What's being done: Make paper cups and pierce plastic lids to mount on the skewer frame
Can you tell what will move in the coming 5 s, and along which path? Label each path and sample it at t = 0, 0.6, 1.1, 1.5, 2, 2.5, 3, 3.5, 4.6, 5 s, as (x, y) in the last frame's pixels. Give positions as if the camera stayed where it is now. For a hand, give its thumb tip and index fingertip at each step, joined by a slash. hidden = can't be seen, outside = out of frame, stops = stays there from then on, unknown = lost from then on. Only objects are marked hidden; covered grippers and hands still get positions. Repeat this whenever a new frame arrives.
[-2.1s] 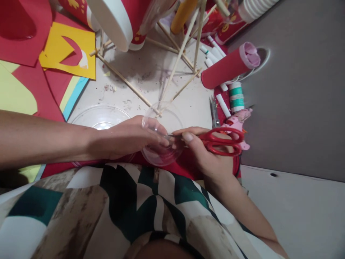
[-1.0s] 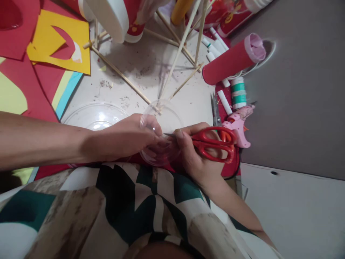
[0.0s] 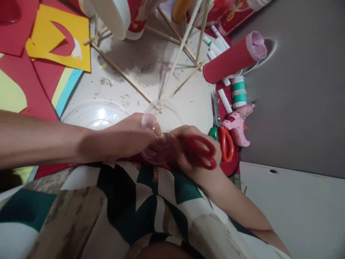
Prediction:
small red-handled scissors: (190, 147) (220, 136) (208, 138) (205, 155) (220, 148) (216, 146) (201, 153) (205, 129) (206, 134) (195, 157)
left hand: (167, 144)/(161, 139) (170, 143)/(168, 137) (170, 142)/(169, 134) (173, 143)/(178, 145) (175, 142)/(171, 139) (175, 141)/(174, 135) (169, 142)/(172, 137) unknown
right hand: (168, 139)/(171, 146) (185, 128)/(187, 136) (179, 131)/(179, 139) (175, 144)/(173, 147) (185, 137)/(185, 139) (184, 135)/(183, 138) (174, 142)/(171, 145) (176, 125)/(179, 133) (177, 130)/(177, 138) (172, 152)/(167, 156)

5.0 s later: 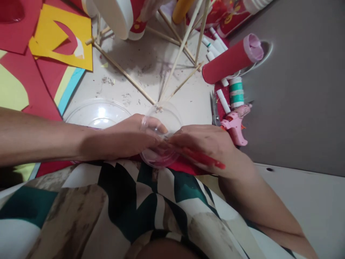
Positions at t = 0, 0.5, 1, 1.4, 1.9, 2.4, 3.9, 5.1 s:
small red-handled scissors: (195, 154) (203, 131) (201, 137) (209, 167) (204, 164) (223, 143) (233, 132) (185, 135)
clear round plastic lid: (162, 135) (162, 136) (161, 139) (164, 135) (168, 132) (169, 128) (177, 100) (204, 120)
left hand: (168, 144)/(169, 142) (170, 146)/(171, 140) (167, 148)/(169, 142) (175, 145)/(175, 138) (176, 142)/(170, 136) (175, 139)/(172, 133) (172, 120)/(179, 111) (185, 130)/(184, 132)
right hand: (173, 149)/(168, 153) (178, 127)/(179, 136) (171, 140)/(173, 147) (180, 154)/(175, 155) (183, 152)/(186, 142) (200, 141)/(236, 114) (225, 133)/(232, 123) (181, 137)/(173, 130)

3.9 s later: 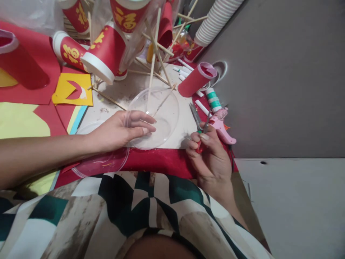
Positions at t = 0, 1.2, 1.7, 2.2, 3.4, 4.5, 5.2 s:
small red-handled scissors: (203, 135) (164, 142) (164, 145) hidden (207, 142) (190, 152) (185, 141)
clear round plastic lid: (153, 118) (171, 129) (164, 125) (165, 127) (152, 115) (152, 139) (153, 144)
left hand: (152, 132)/(156, 125) (157, 138)/(158, 140) (159, 134)/(156, 133) (159, 136)/(156, 135) (154, 126)/(156, 123) (151, 133)/(151, 127) (133, 118)/(133, 120)
right hand: (197, 137)/(200, 128) (161, 144)/(156, 140) (167, 142)/(159, 144) unknown

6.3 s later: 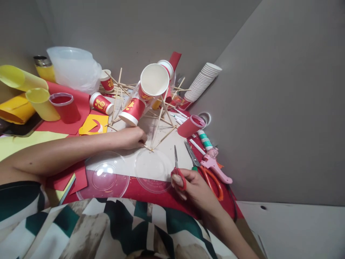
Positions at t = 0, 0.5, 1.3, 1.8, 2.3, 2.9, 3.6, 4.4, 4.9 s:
small red-handled scissors: (177, 171) (177, 171) (177, 179) (171, 188) (185, 184) (217, 171) (182, 160) stops
wheel of red paper cups and clear lids: (148, 92) (148, 92) (148, 92) (148, 92) (148, 92) (148, 92) (148, 92) (153, 104) (135, 108)
left hand: (142, 145)/(141, 148) (142, 142)/(141, 145) (144, 147)/(141, 149) (179, 174)/(168, 176) (189, 156)/(174, 164) (181, 158)/(173, 159) (109, 80)/(108, 80) (119, 92)/(125, 99) (125, 90)/(123, 89)
right hand: (172, 175)/(179, 188) (171, 175)/(178, 189) (168, 188)/(182, 196) (162, 201)/(180, 203) (198, 215)/(173, 195) (196, 167)/(191, 160) (196, 152)/(183, 145) unknown

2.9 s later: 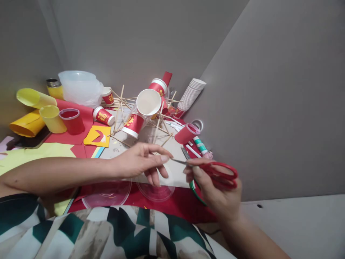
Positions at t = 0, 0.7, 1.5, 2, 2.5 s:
small red-handled scissors: (208, 169) (181, 166) stops
wheel of red paper cups and clear lids: (146, 108) (146, 108) (148, 118) (136, 122) hidden
left hand: (174, 158)/(170, 161) (111, 96)/(110, 96) (120, 106)/(125, 111) (126, 104)/(124, 104) unknown
right hand: (190, 167)/(185, 161) (192, 157)/(180, 151) unknown

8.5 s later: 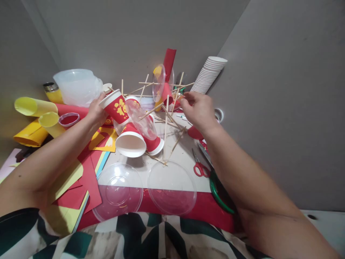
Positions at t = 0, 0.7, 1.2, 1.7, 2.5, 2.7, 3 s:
wheel of red paper cups and clear lids: (134, 126) (133, 128) (136, 122) (147, 109) (139, 87) (137, 84) (130, 53)
left hand: (109, 89)/(114, 93) (124, 160)/(119, 138) (129, 129)/(136, 125) (129, 83)/(128, 90) (118, 53)/(112, 60) (119, 52)/(107, 56) (89, 42)/(74, 38)
right hand: (182, 100)/(178, 98) (167, 119)/(163, 110) (171, 117)/(167, 117) (179, 117)/(174, 116) (179, 120)/(176, 119) stops

